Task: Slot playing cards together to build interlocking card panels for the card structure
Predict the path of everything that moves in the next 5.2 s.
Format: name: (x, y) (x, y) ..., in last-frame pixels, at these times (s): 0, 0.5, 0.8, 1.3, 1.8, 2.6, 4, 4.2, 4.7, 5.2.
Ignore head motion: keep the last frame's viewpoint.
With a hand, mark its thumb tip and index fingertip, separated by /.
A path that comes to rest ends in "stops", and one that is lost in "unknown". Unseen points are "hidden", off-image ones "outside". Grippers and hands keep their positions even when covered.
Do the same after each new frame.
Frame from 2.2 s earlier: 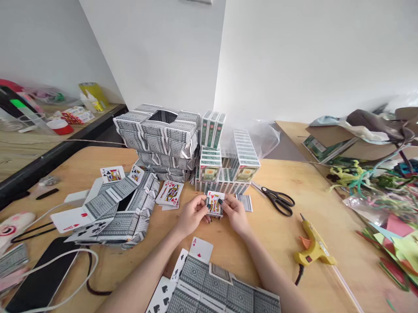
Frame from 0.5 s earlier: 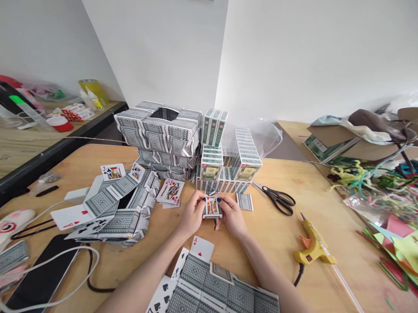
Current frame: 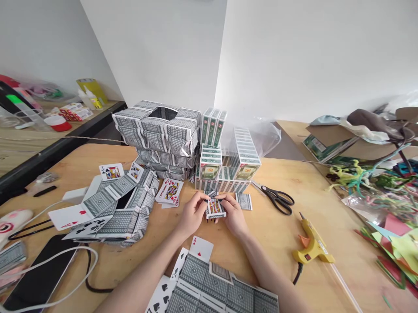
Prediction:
left hand: (206, 203)/(209, 202) (207, 208)/(210, 211) (207, 205)/(211, 203) (207, 201)/(209, 202) (207, 202)/(209, 204) (205, 201)/(207, 204) (205, 206)/(210, 199) stops
right hand: (220, 201)/(216, 199) (216, 205)/(213, 209) (217, 204)/(212, 207) (215, 205)/(208, 207) (213, 206)/(208, 211) (215, 210)/(206, 207) (218, 204)/(216, 205) (218, 203)/(217, 204) (217, 203)/(217, 201) (220, 205)/(214, 196)

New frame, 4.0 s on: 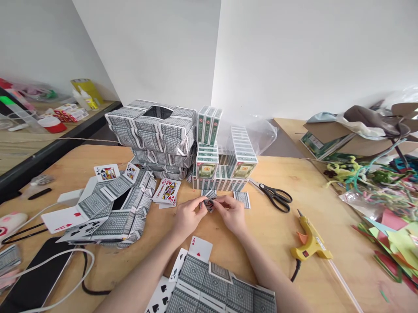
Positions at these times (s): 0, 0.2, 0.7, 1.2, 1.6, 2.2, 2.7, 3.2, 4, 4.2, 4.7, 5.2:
right hand: (215, 203)/(214, 204) (216, 202)/(214, 203) (215, 203)/(215, 200) (217, 204)/(211, 195) (215, 205)/(212, 198) (218, 205)/(212, 201) (214, 202)/(208, 197) (215, 200)/(211, 199) (217, 202)/(214, 201) (216, 204)/(211, 200) (214, 203)/(214, 203) (218, 202)/(216, 203)

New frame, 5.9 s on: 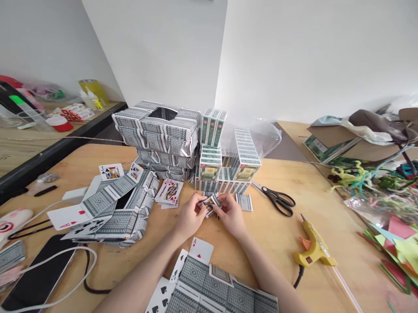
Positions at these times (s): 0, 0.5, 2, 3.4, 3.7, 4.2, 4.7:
folded playing cards with patterned backs: (211, 205) (213, 210) (211, 206) (215, 215) (215, 213) (212, 212) (211, 214)
left hand: (205, 205)/(206, 201) (204, 208)/(213, 204) (203, 212)/(210, 202) (209, 208)/(216, 203) (208, 209)/(212, 197) (208, 206)/(210, 203) (205, 209)/(211, 206)

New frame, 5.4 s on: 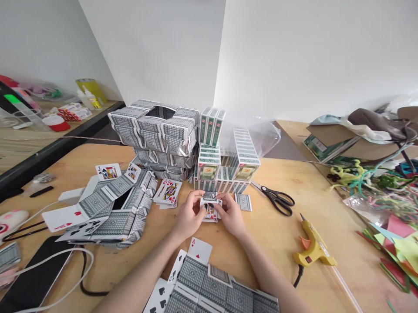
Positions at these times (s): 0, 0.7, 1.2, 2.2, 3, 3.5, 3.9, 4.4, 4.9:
folded playing cards with patterned backs: (210, 209) (213, 204) (213, 210) (210, 209) (209, 209) (208, 206) (204, 203) (208, 203) (211, 204)
left hand: (205, 207)/(205, 194) (205, 207)/(205, 198) (206, 207)/(212, 201) (203, 207)/(206, 200) (205, 205)/(207, 206) (202, 201)/(204, 195) (197, 197)/(198, 197) (204, 202)/(202, 189) (206, 204)/(209, 191)
right hand: (214, 204)/(217, 202) (220, 198)/(219, 200) (217, 201)/(215, 198) (217, 204)/(214, 203) (216, 204)/(215, 203) (219, 199)/(216, 195) (209, 213)/(209, 206) (215, 206)/(212, 204) (216, 212)/(211, 200)

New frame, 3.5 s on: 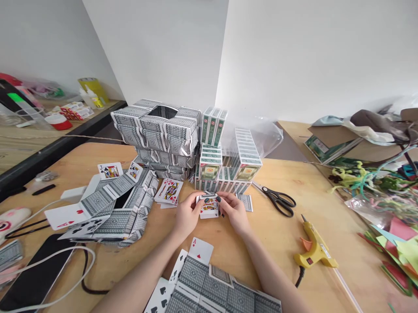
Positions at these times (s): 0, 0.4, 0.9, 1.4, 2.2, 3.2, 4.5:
left hand: (203, 201)/(205, 195) (198, 196)/(199, 196) (206, 202)/(204, 189) (207, 204)/(211, 191) (205, 204)/(208, 201) (213, 216)/(211, 217) (208, 213)/(211, 213)
right hand: (220, 199)/(217, 195) (211, 213)/(210, 205) (216, 205)/(214, 203) (217, 212)/(213, 200) (214, 211)/(211, 215) (220, 203)/(212, 198) (216, 205)/(209, 201)

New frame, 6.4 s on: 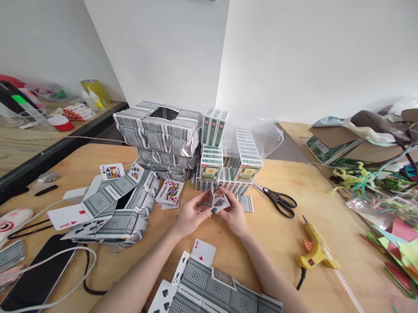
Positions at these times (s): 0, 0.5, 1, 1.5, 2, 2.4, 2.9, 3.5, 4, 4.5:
folded playing cards with patterned backs: (218, 201) (215, 201) (211, 202) (211, 201) (212, 203) stops
left hand: (213, 210)/(212, 190) (211, 210)/(211, 190) (206, 208)/(212, 191) (207, 208)/(213, 191) (206, 208)/(214, 193) stops
right hand: (214, 210)/(220, 188) (221, 209)/(220, 188) (221, 200)/(218, 188) (221, 201)/(214, 198) (220, 205)/(218, 204) (220, 207)/(215, 203) (220, 204)/(214, 203) (219, 203)/(213, 207) (219, 203)/(217, 213) (216, 208)/(211, 198)

